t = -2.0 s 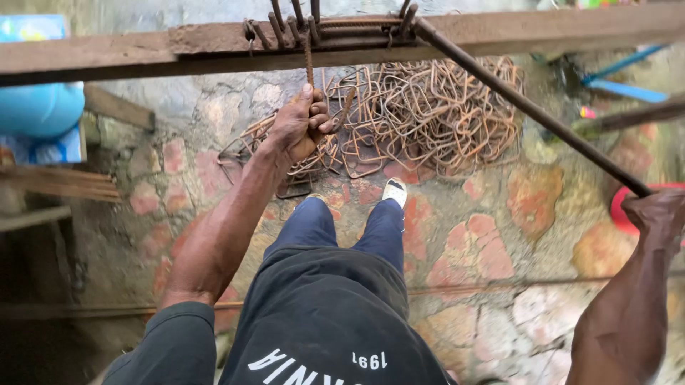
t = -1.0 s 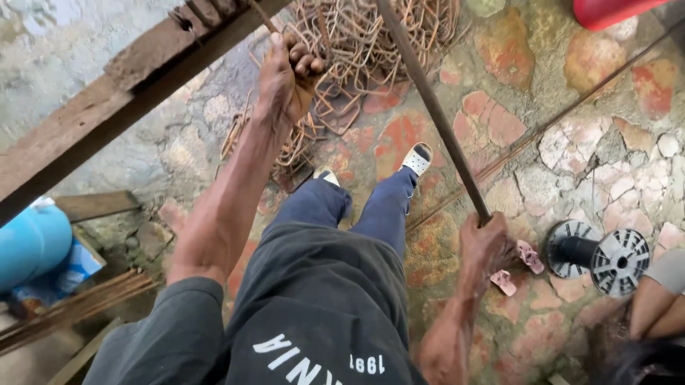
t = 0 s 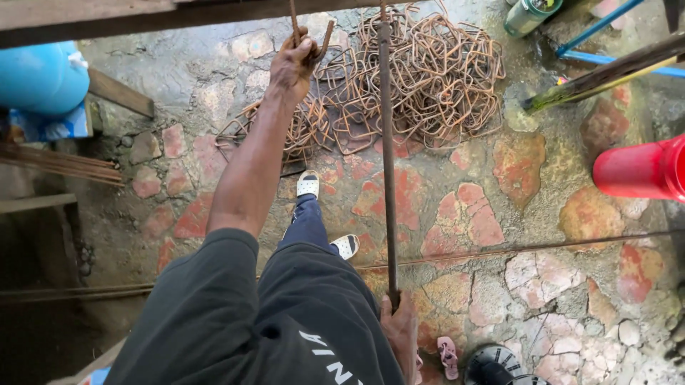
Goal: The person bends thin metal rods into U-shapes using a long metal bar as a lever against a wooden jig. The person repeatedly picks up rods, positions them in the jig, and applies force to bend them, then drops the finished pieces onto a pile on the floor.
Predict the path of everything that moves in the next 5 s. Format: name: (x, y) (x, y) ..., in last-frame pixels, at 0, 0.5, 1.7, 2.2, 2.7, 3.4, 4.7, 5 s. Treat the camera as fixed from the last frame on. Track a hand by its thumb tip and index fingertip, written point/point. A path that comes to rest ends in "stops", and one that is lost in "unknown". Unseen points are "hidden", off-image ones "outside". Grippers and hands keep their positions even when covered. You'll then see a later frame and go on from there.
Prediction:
long metal pipe lever: (389, 166) (387, 206) (389, 224) (378, 178) (378, 171) (390, 199) (396, 203) (400, 137)
bent rusty rebar rod: (295, 21) (295, 37) (287, 20) (287, 20) (287, 20) (287, 20) (287, 20) (300, 26)
left hand: (308, 43)/(307, 30) (314, 56)/(315, 60) (291, 42)/(290, 51) (328, 15)/(333, 38) (332, 19)/(332, 37) (273, 96)/(273, 88) (269, 83)/(269, 80) (287, 17)/(297, 27)
right hand: (386, 296)/(389, 294) (388, 322)/(387, 319) (403, 313)/(390, 328) (368, 232)/(380, 254) (373, 241)/(373, 266) (396, 287)/(399, 281) (401, 230)/(392, 243) (392, 172)/(395, 190)

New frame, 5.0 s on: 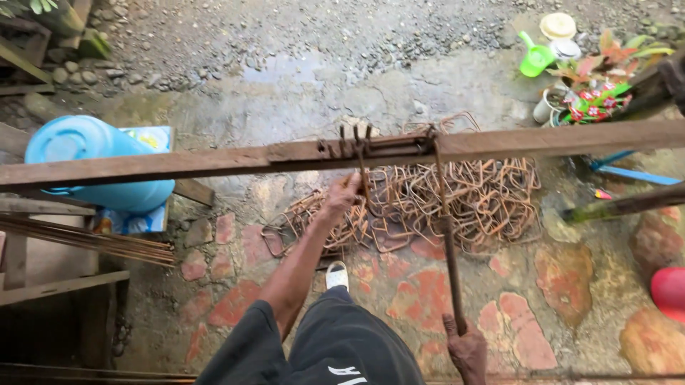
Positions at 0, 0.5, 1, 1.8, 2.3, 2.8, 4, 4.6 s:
long metal pipe lever: (453, 276) (491, 239) (543, 161) (536, 135) (521, 139) hidden (542, 132) (539, 130)
bent rusty rebar rod: (363, 169) (361, 149) (368, 185) (354, 179) (355, 179) (347, 177) (347, 165) (347, 162)
left hand: (359, 176)/(366, 183) (316, 141)/(361, 153) (359, 194)/(362, 208) (360, 189)/(366, 198) (356, 187)/(368, 193) (357, 185)/(367, 195) (364, 193)/(369, 189) (364, 185)/(370, 187)
right hand: (446, 314)/(448, 329) (480, 280)/(484, 285) (575, 167)/(580, 158) (541, 136)/(542, 131) (531, 146)/(546, 119) unknown

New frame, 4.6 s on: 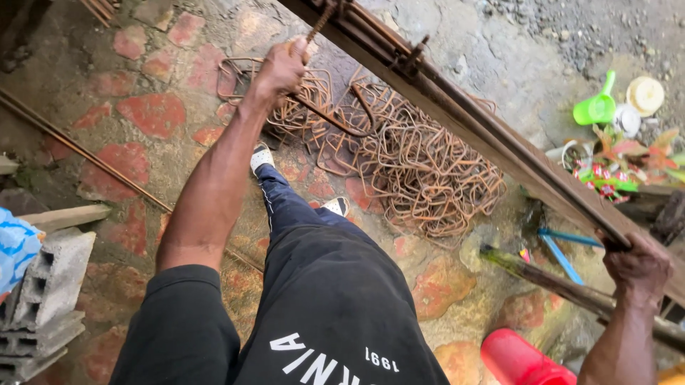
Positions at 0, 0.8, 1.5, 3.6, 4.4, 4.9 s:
long metal pipe lever: (524, 155) (526, 152) (530, 155) (425, 244) (307, 217) (314, 186)
bent rusty rebar rod: (318, 27) (318, 108) (320, 110) (312, 92) (310, 109) (317, 74)
left hand: (303, 55)/(308, 63) (302, 40)/(308, 62) (304, 60)/(308, 61) (311, 34)/(303, 54) (298, 42)/(299, 61) (291, 35)/(290, 59)
right hand: (598, 230)/(623, 256) (599, 233)/(620, 239) (598, 231)/(631, 257) (363, 352)/(372, 370) (219, 284)/(216, 304) (268, 225)/(283, 235)

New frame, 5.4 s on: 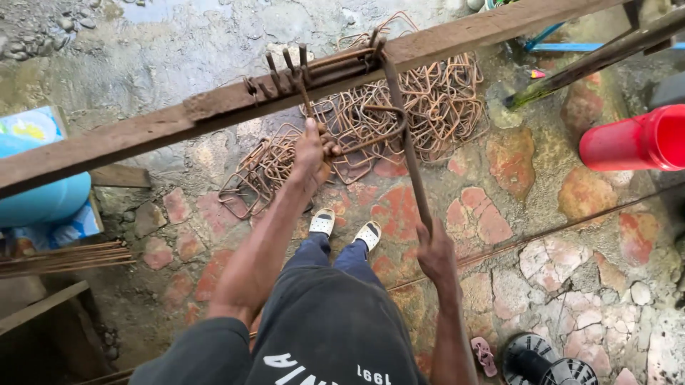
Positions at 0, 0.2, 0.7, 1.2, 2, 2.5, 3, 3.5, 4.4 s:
long metal pipe lever: (411, 160) (420, 208) (420, 210) (425, 210) (455, 295) (463, 227) (508, 192) (546, 150) (516, 130)
bent rusty rebar rod: (345, 107) (347, 106) (350, 90) (357, 107) (357, 112) (413, 21) (423, 10) outside outside
left hand: (304, 117)/(319, 129) (310, 119)/(323, 132) (309, 112)/(317, 131) (308, 111)/(320, 124) (308, 115)/(324, 131) (439, 4)/outside unknown
right hand: (421, 230)/(421, 229) (421, 271)/(430, 284) (426, 268)/(433, 289) (440, 285)/(447, 289) (449, 345)/(459, 361) (458, 279)/(458, 300) (514, 241)/(514, 258) (547, 216)/(542, 228) (523, 198)/(520, 187)

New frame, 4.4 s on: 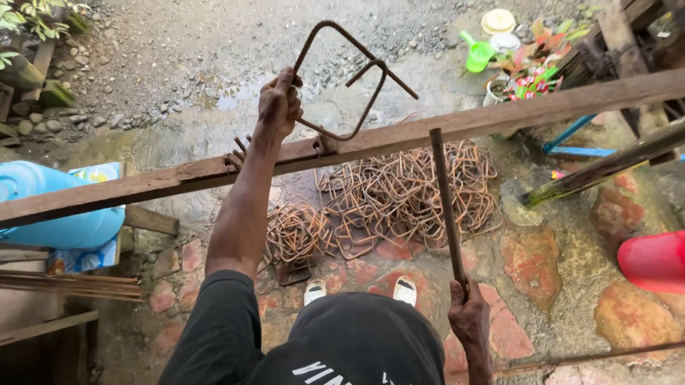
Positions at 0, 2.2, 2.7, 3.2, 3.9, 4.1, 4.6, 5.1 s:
long metal pipe lever: (449, 214) (427, 158) (428, 164) (440, 208) (416, 222) (419, 214) (419, 202) (390, 198)
bent rusty rebar rod: (337, 80) (349, 87) (322, 77) (302, 118) (295, 167) (294, 166) (295, 164) (286, 160)
left hand: (290, 67)/(299, 82) (330, 60)/(330, 80) (292, 83)/(305, 96) (253, 143)/(266, 150) (251, 185)/(263, 192) (251, 183)/(261, 189) (254, 178)/(257, 185) (249, 172)/(247, 177)
right hand: (453, 284)/(457, 272) (458, 201)/(467, 215) (457, 222)/(458, 242) (449, 255)/(444, 273) (427, 258)/(418, 270) (427, 256)/(416, 271) (429, 240)/(415, 251) (394, 244)/(395, 252)

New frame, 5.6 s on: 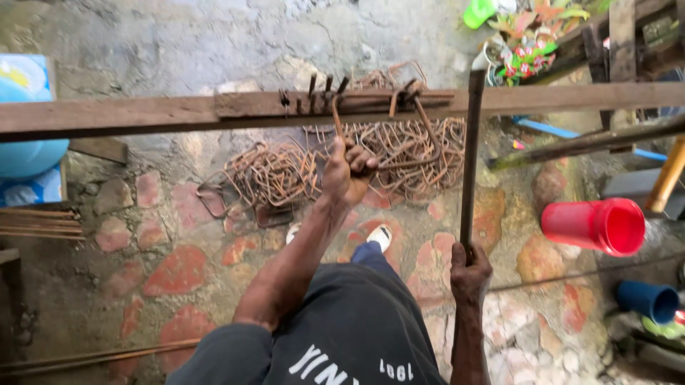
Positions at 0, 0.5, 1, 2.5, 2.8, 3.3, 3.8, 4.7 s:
long metal pipe lever: (469, 192) (517, 156) (546, 160) (501, 162) (538, 203) (526, 170) (549, 106) (547, 96)
left hand: (336, 132)/(347, 141) (334, 133)/(346, 145) (337, 136)/(348, 153) (331, 140)/(340, 159) (335, 139)/(344, 158) stops
right hand: (460, 239)/(457, 245) (516, 225)/(527, 219) (646, 170)/(620, 165) (502, 200)/(515, 178) (539, 214)/(544, 197) (532, 183)/(534, 166) (557, 110)/(566, 100) (552, 96)/(558, 91)

